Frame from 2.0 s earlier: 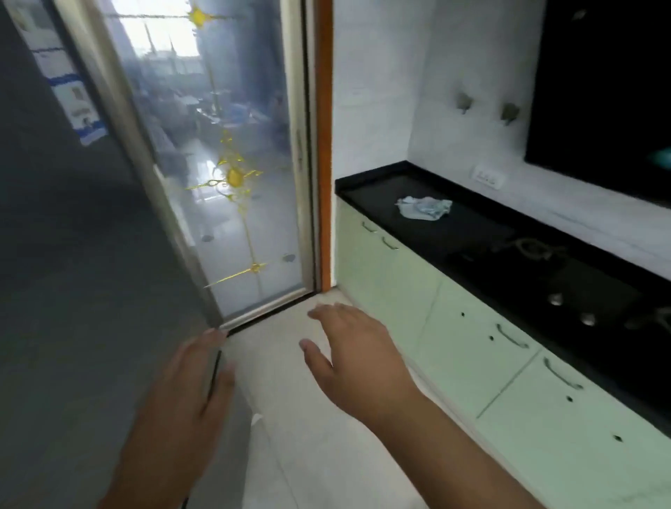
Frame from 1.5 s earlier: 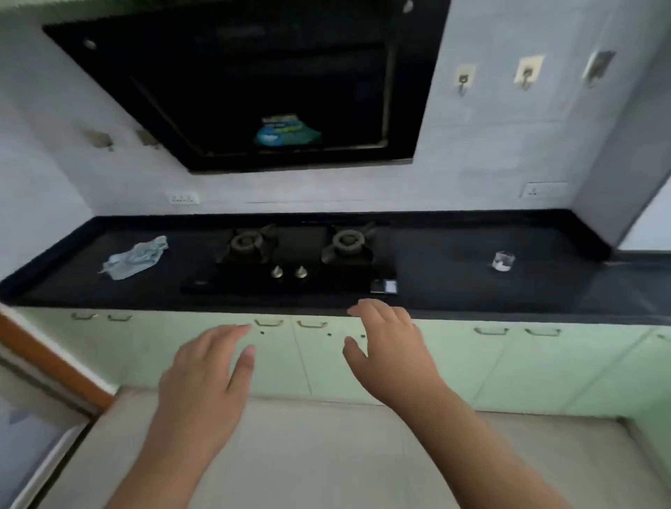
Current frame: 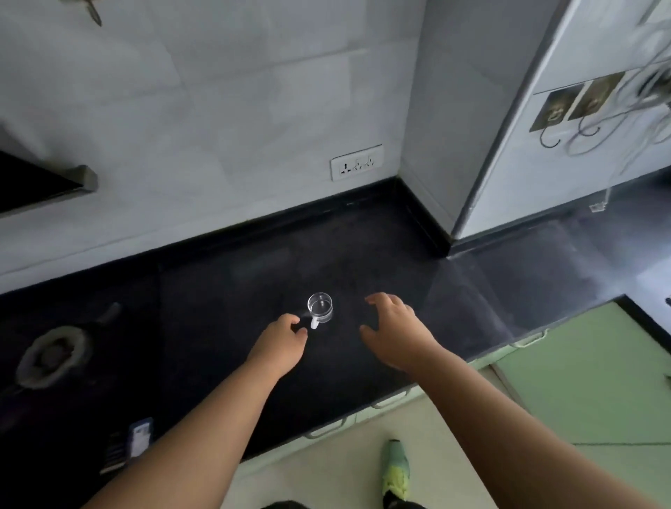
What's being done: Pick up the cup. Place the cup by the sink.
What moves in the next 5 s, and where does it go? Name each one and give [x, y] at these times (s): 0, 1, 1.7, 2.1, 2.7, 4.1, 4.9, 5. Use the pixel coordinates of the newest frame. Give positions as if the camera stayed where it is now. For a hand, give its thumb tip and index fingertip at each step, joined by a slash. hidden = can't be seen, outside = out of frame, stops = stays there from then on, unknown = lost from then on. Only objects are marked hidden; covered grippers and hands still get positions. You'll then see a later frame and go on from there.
small clear glass cup: [320, 309] [324, 308] [389, 288] [448, 285] [587, 289] [562, 225] stops
left hand: [303, 328]/[297, 319] [314, 322]/[325, 328] [368, 302]/[374, 321] [421, 290]/[423, 311] [562, 278]/[562, 294] [540, 227]/[539, 235] [551, 228]/[545, 221] [564, 228]/[560, 222]
right hand: [364, 325]/[370, 296] [379, 322]/[378, 298] [396, 309]/[395, 261] [441, 301]/[448, 264] [561, 299]/[584, 277] [554, 231]/[562, 219] [607, 236]/[610, 217] [629, 238]/[634, 220]

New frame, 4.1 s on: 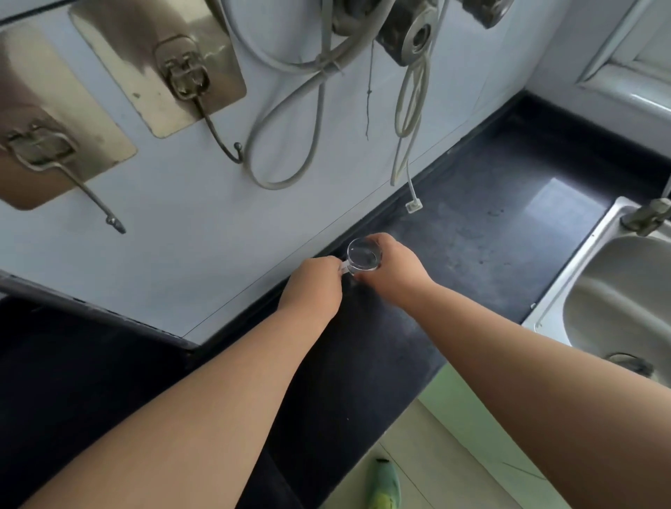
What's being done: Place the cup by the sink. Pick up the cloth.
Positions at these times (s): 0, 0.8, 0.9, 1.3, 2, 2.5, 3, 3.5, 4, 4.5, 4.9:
left hand: [333, 269]/[336, 280] [330, 286]/[324, 271] [336, 296]/[334, 280] [216, 338]/[250, 303] unknown
right hand: [353, 270]/[365, 241] [411, 278]/[415, 235] [432, 288]/[438, 245] [451, 351]/[445, 301] unknown

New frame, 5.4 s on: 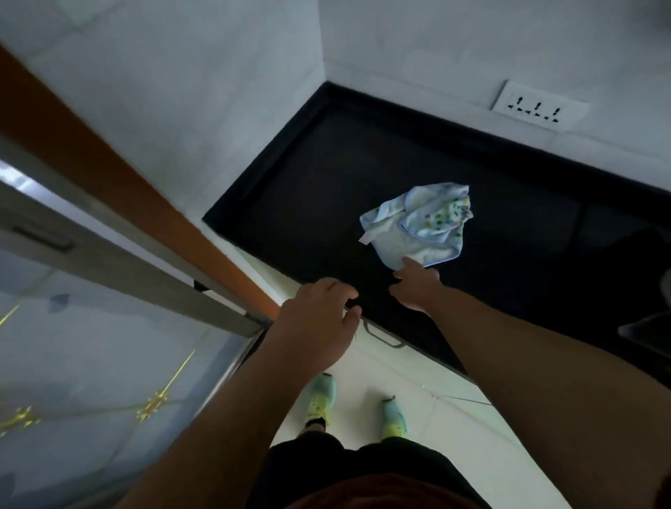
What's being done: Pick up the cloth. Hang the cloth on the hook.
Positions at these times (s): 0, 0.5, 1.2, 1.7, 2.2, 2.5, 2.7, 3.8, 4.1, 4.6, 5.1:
light blue polka-dot cloth: [417, 225] [413, 201] [524, 246] outside hidden hidden hidden hidden hidden outside outside
left hand: [358, 305]/[356, 288] [352, 265]/[354, 219] [513, 237]/[547, 225] unknown
right hand: [391, 285]/[401, 264] [400, 226]/[397, 211] [599, 307]/outside unknown

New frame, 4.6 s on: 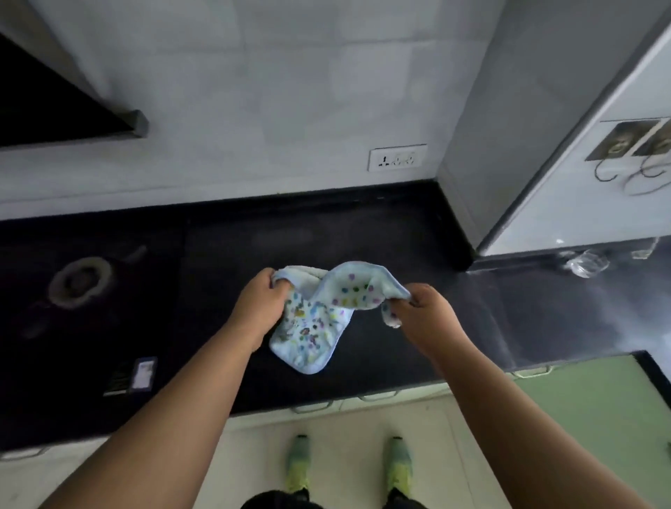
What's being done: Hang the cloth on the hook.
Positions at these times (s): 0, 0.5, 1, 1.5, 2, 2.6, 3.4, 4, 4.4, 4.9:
light blue polka-dot cloth: [327, 306] [322, 301] [327, 312] [332, 311] [328, 291] [354, 252] [369, 319] [367, 321] [377, 304] [370, 218]
left hand: [285, 278]/[291, 285] [308, 254]/[279, 218] [307, 321]/[280, 296] [305, 310]/[291, 285] [317, 292]/[299, 271] [347, 251]/[341, 232] [361, 329]/[346, 300] [347, 318]/[350, 307] [351, 263]/[367, 264] [298, 85]/[280, 95]
right hand: [396, 308]/[398, 319] [396, 272]/[389, 260] [358, 301]/[366, 274] [358, 288]/[362, 263] [329, 280]/[342, 253] [351, 245]/[364, 229] [368, 324]/[380, 295] [374, 309]/[372, 301] [364, 276]/[379, 249] [395, 103]/[371, 108]

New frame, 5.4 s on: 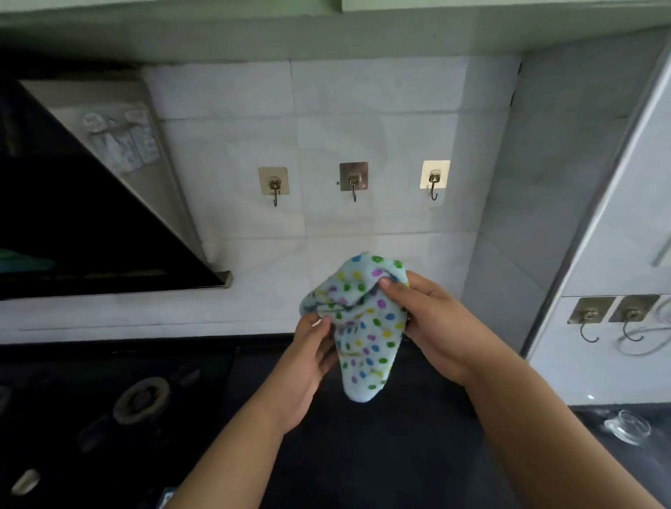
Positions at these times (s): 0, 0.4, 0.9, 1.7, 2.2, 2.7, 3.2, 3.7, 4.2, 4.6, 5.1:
light blue polka-dot cloth: [362, 320] [370, 322] [380, 345] [379, 317] [356, 312] [357, 275] [356, 319] [387, 366] [366, 318] [353, 238] [351, 229]
left hand: [329, 315]/[336, 304] [333, 323]/[348, 322] [343, 351]/[373, 358] [306, 294]/[314, 283] [307, 278]/[298, 241] [282, 218]/[282, 218] [305, 278]/[301, 273] [346, 360]/[350, 302] [324, 334]/[324, 324] [296, 228]/[303, 225] [321, 227]/[331, 208]
right hand: [383, 282]/[362, 282] [375, 327]/[384, 239] [384, 304]/[392, 244] [428, 266]/[432, 218] [420, 268]/[419, 232] [444, 218]/[440, 213] [407, 251]/[406, 259] [376, 277]/[376, 286] [387, 240]/[388, 250] [409, 208]/[399, 206] [383, 227]/[377, 215]

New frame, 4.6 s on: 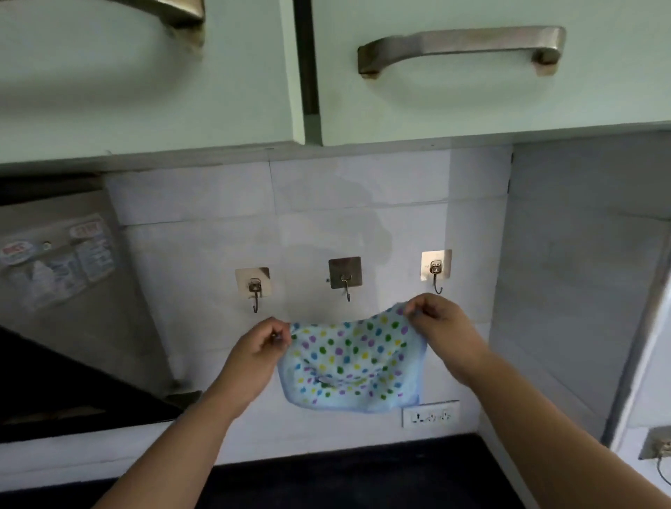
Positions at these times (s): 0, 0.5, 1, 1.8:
light blue polka-dot cloth: [351, 362] [346, 333] [347, 340] [350, 350]
left hand: [279, 348]/[287, 350] [310, 335]/[321, 309] [327, 319]/[337, 303] [334, 313]/[336, 298]
right hand: [416, 318]/[404, 318] [384, 329]/[375, 312] [382, 318]/[379, 308] [365, 330]/[363, 313]

